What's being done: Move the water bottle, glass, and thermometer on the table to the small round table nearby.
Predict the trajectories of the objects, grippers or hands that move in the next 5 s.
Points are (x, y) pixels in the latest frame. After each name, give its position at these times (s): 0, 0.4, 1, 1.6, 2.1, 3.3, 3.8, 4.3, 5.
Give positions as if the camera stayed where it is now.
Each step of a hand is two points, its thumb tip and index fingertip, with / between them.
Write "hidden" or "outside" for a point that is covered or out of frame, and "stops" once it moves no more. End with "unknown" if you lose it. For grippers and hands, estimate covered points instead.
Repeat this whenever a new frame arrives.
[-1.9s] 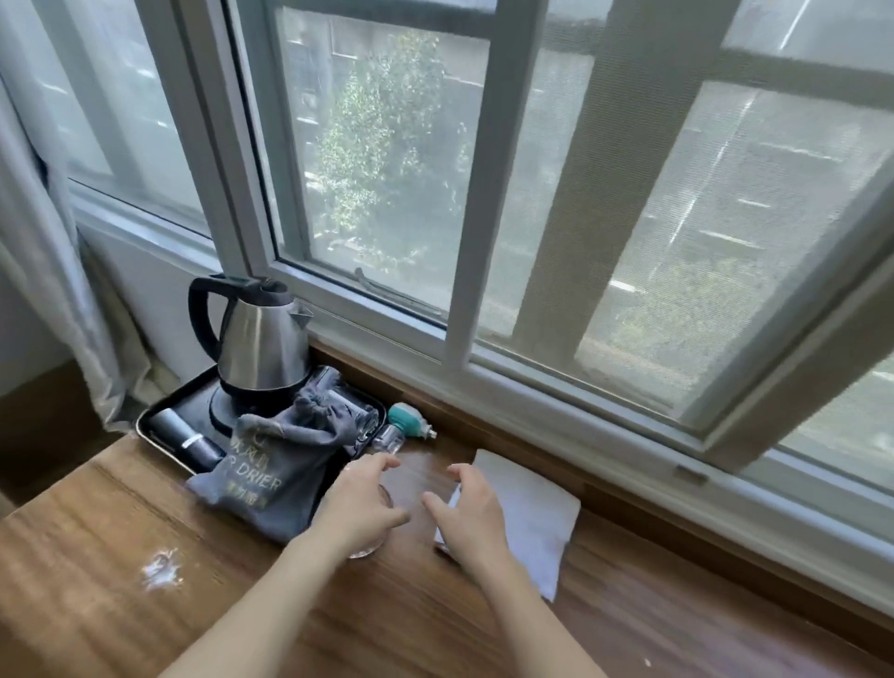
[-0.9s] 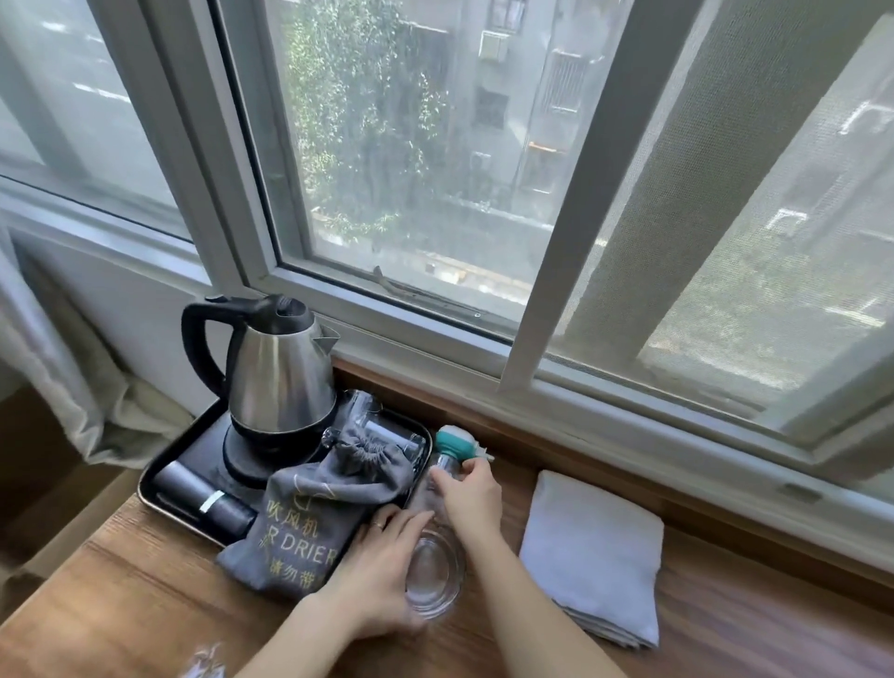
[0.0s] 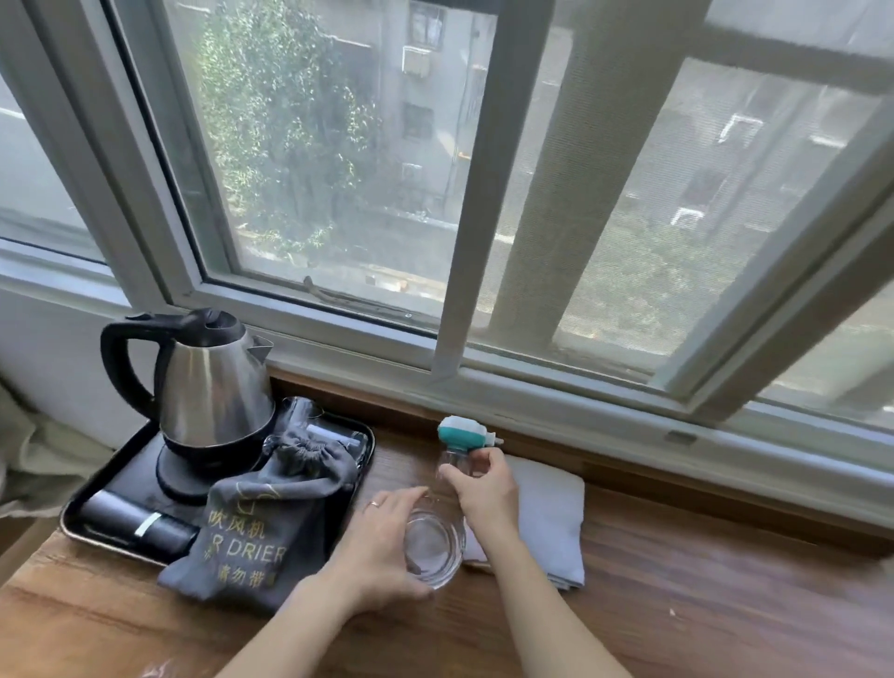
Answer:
clear glass ashtray: (422, 547) (512, 576) outside outside outside outside outside outside outside
teal and white plug-in device with small bottle: (462, 442) (570, 490) (862, 661) outside outside outside outside outside outside
left hand: (437, 578)/(426, 479) (522, 623)/(517, 509) outside/(783, 654) outside outside outside outside outside outside
right hand: (441, 467)/(464, 457) (546, 519)/(574, 513) outside outside outside outside outside outside outside

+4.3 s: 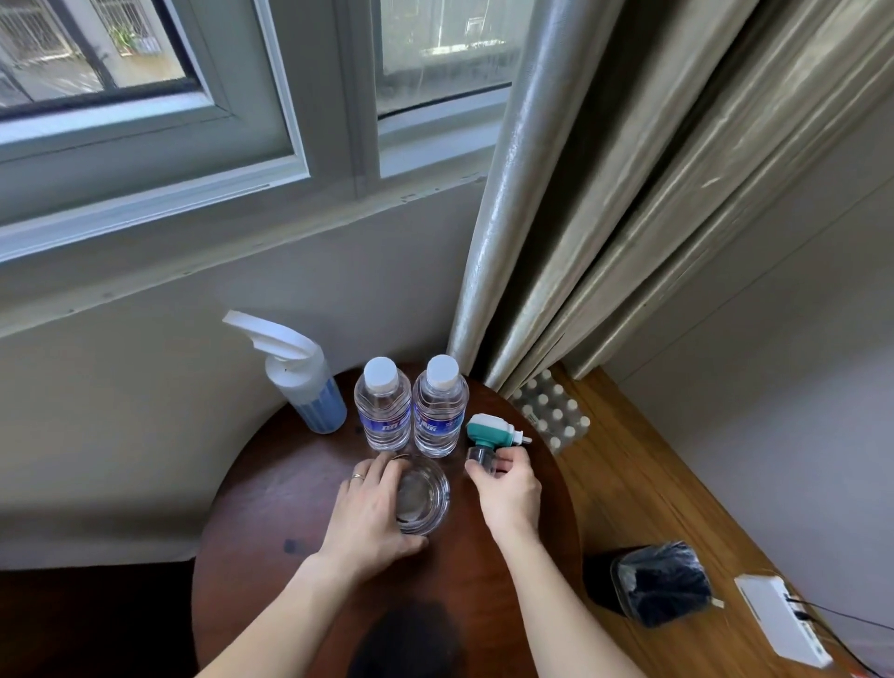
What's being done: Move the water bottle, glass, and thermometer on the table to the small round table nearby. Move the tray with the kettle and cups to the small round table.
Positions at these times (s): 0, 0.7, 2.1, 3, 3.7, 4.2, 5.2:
left hand: (426, 544)/(408, 469) (392, 545)/(364, 458) unknown
right hand: (467, 461)/(491, 457) (451, 478)/(486, 460) unknown

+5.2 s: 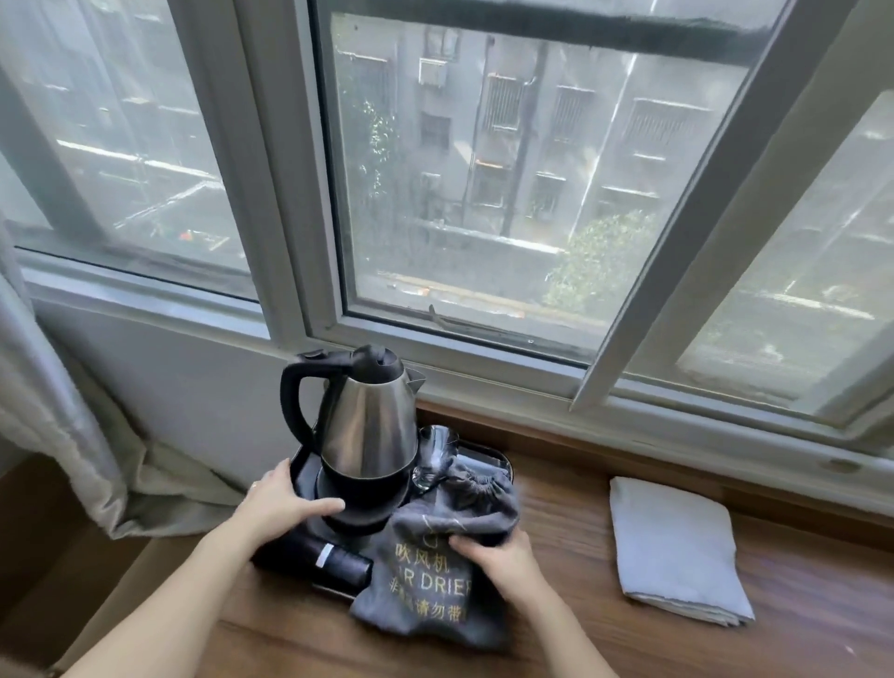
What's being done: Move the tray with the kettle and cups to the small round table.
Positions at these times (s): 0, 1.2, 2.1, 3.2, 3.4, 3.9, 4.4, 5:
black tray with kettle, cups and gray bag: (388, 520) (381, 519) (381, 527) (523, 576) (614, 625) outside outside outside
left hand: (345, 502)/(295, 465) (351, 500)/(307, 450) (330, 536)/(294, 471) (476, 592)/(439, 515) (577, 645)/(525, 547) outside outside outside
right hand: (446, 551)/(465, 525) (413, 541)/(478, 512) (418, 565)/(477, 567) (603, 665)/(656, 668) outside outside outside outside

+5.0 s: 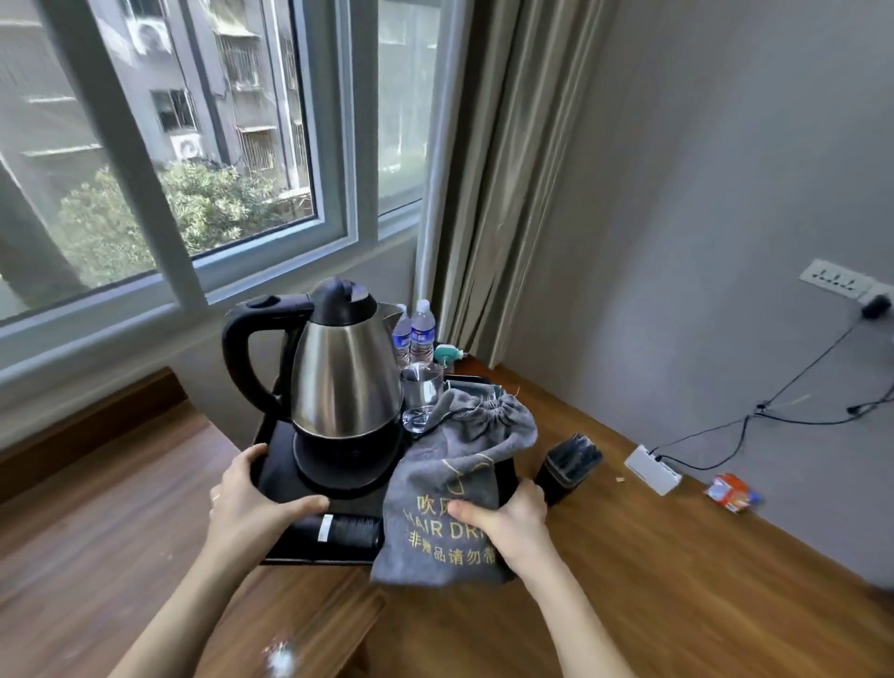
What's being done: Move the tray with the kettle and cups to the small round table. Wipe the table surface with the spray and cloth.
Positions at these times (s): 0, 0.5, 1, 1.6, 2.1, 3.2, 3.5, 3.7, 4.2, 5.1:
black tray with kettle, cups and gray bag: (384, 477) (445, 423) (455, 421) (446, 440) (439, 440) (426, 430) stops
left hand: (327, 504)/(269, 443) (409, 441)/(355, 410) (426, 439)/(373, 426) (419, 459)/(369, 453) (414, 461)/(367, 458) (417, 456)/(368, 440) (410, 433)/(367, 408) (400, 418)/(357, 390) (347, 394)/(305, 368) (133, 530)/(48, 512)
right hand: (442, 506)/(489, 487) (489, 453)/(523, 444) (493, 449)/(515, 439) (481, 470)/(503, 450) (479, 471)/(499, 446) (471, 436)/(510, 418) (449, 405)/(485, 384) (426, 391)/(459, 370) (353, 372)/(370, 345) (137, 511)/(159, 448)

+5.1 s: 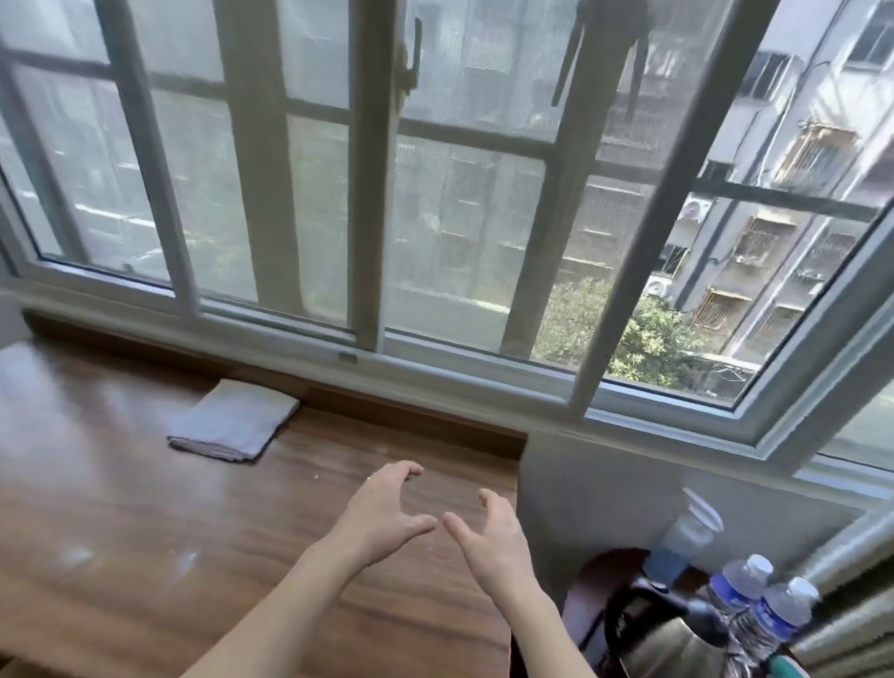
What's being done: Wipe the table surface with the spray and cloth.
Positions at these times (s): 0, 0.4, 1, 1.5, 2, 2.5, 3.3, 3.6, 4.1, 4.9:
white and blue spray bottle: (683, 540) (683, 540) (683, 540) (683, 540) (677, 542) (643, 482) (453, 488) (364, 500) (332, 494) (232, 443)
left hand: (438, 517)/(424, 466) (469, 520)/(468, 469) (620, 520)/(611, 479) (643, 514)/(631, 482) (639, 513)/(628, 480) (643, 505)/(625, 455) (461, 513)/(466, 448) (337, 525)/(350, 474) (232, 466)/(220, 445) (210, 415)/(191, 409)
right hand: (447, 508)/(483, 483) (485, 506)/(533, 495) (631, 512)/(679, 521) (687, 508)/(722, 510) (699, 507)/(698, 515) (670, 441)/(673, 443) (433, 442)/(434, 422) (327, 450)/(340, 437) (285, 445)/(298, 441) (190, 369)/(209, 383)

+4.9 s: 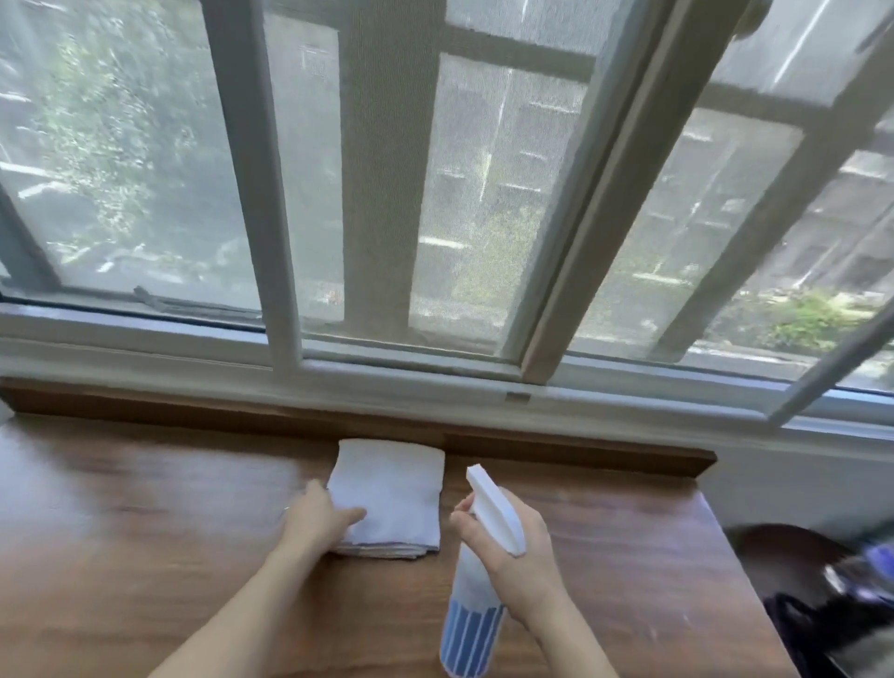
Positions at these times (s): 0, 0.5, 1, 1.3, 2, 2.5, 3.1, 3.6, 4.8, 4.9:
white and blue spray bottle: (478, 576) (439, 550) (343, 575) (200, 599) outside outside outside outside outside outside
folded white cloth: (387, 496) (393, 488) (258, 481) (116, 497) outside outside outside outside outside outside
left hand: (364, 506)/(320, 495) (375, 486)/(366, 469) (238, 483)/(226, 460) (76, 503)/(75, 484) outside outside outside outside outside outside
right hand: (453, 516)/(461, 519) (419, 484)/(430, 493) (308, 498)/(328, 510) (161, 522)/(201, 530) outside/(7, 530) outside/(17, 504) outside/(6, 478) outside/(17, 470) outside/(16, 487) outside/(15, 489)

